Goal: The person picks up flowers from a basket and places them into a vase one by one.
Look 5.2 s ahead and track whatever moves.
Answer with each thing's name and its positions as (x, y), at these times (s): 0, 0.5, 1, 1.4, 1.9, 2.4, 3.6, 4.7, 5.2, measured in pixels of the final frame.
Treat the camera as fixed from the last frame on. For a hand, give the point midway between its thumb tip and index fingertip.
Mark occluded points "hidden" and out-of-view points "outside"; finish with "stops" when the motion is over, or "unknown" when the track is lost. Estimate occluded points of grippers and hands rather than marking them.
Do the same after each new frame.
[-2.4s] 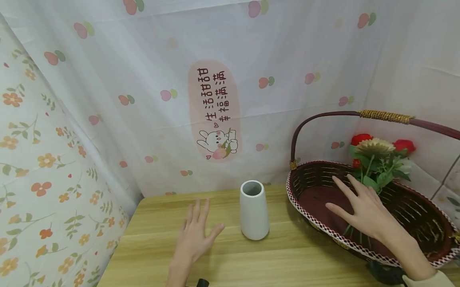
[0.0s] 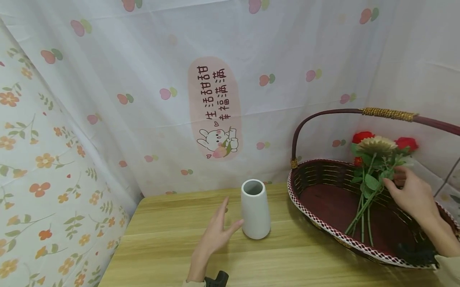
red rose: (393, 164) (393, 164) (393, 164) (392, 166) (391, 166) (396, 163) (405, 148) (370, 155) (353, 160)
left hand: (237, 208) (242, 208) (248, 208) (253, 206) stops
right hand: (395, 174) (400, 178) (396, 178) (391, 177) (389, 177) (392, 176) (404, 158) (371, 162) (355, 168)

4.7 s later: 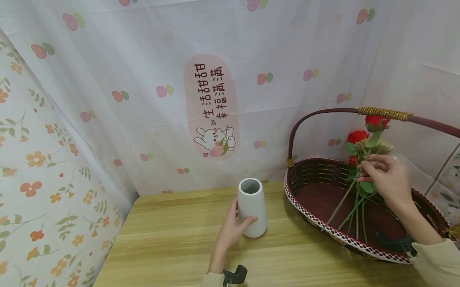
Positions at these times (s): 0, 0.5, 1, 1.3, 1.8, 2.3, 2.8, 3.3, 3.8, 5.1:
red rose: (366, 155) (349, 159) (338, 159) (332, 157) (325, 150) (317, 140) (311, 130) (300, 120) (289, 114) (266, 115)
right hand: (366, 161) (351, 167) (339, 169) (333, 167) (326, 160) (320, 150) (313, 137) (302, 128) (291, 121) (269, 124)

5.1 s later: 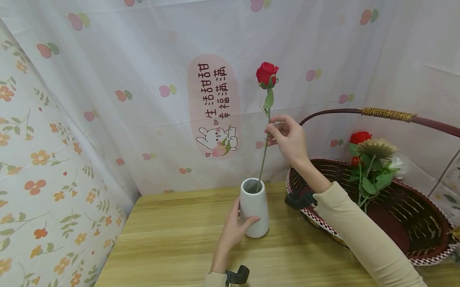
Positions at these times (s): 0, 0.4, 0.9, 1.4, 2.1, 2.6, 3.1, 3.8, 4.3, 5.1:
red rose: (269, 116) (264, 122) (257, 131) (254, 138) (248, 152) (246, 158) (243, 165) (238, 171) (237, 171) (236, 168)
right hand: (272, 124) (267, 130) (260, 139) (258, 146) (253, 161) (252, 168) (250, 175) (247, 182) (245, 179) (248, 177)

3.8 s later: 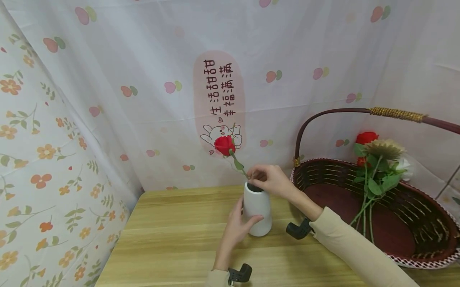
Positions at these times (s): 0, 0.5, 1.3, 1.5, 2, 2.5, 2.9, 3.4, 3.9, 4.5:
right hand: (251, 180) (249, 178) (252, 176) (253, 176) (257, 176) (265, 178) (273, 179) (290, 179) (304, 176) (324, 174)

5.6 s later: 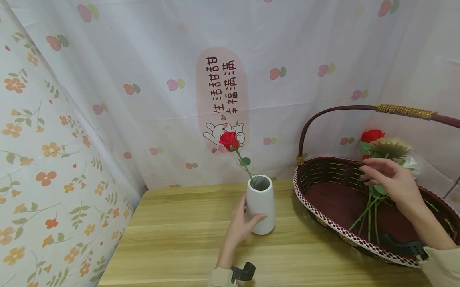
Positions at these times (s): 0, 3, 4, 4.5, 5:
white rose: (407, 167) (407, 167) hidden hidden (400, 174)

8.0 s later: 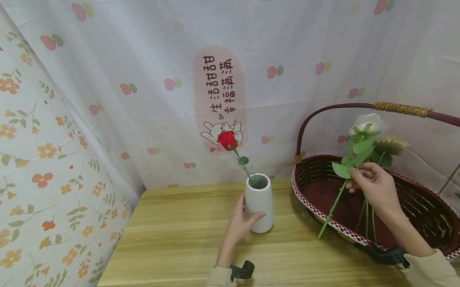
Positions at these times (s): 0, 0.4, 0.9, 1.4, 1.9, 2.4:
white rose: (357, 158) (342, 156) (329, 149) (319, 137) (309, 124) (302, 110)
right hand: (355, 171) (341, 170) (330, 165) (321, 154) (311, 140) (303, 128)

